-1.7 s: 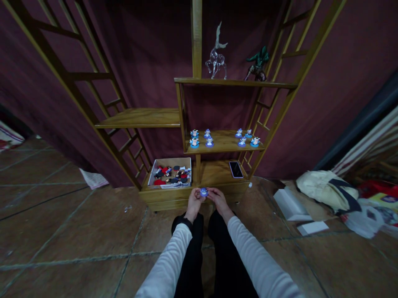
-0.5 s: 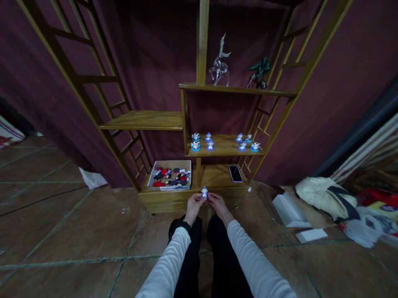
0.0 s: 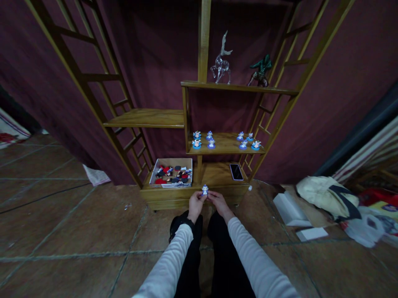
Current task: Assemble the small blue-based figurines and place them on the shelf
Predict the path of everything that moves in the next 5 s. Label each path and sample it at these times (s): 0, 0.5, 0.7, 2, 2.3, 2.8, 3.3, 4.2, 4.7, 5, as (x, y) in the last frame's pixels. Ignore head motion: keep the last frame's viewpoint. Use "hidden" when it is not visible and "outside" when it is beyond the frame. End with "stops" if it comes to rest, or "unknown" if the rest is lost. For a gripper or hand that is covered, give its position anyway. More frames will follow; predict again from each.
small white figurine with blue-purple base: (205, 190) (206, 191) (207, 190) (214, 190) (211, 190) (206, 192) stops

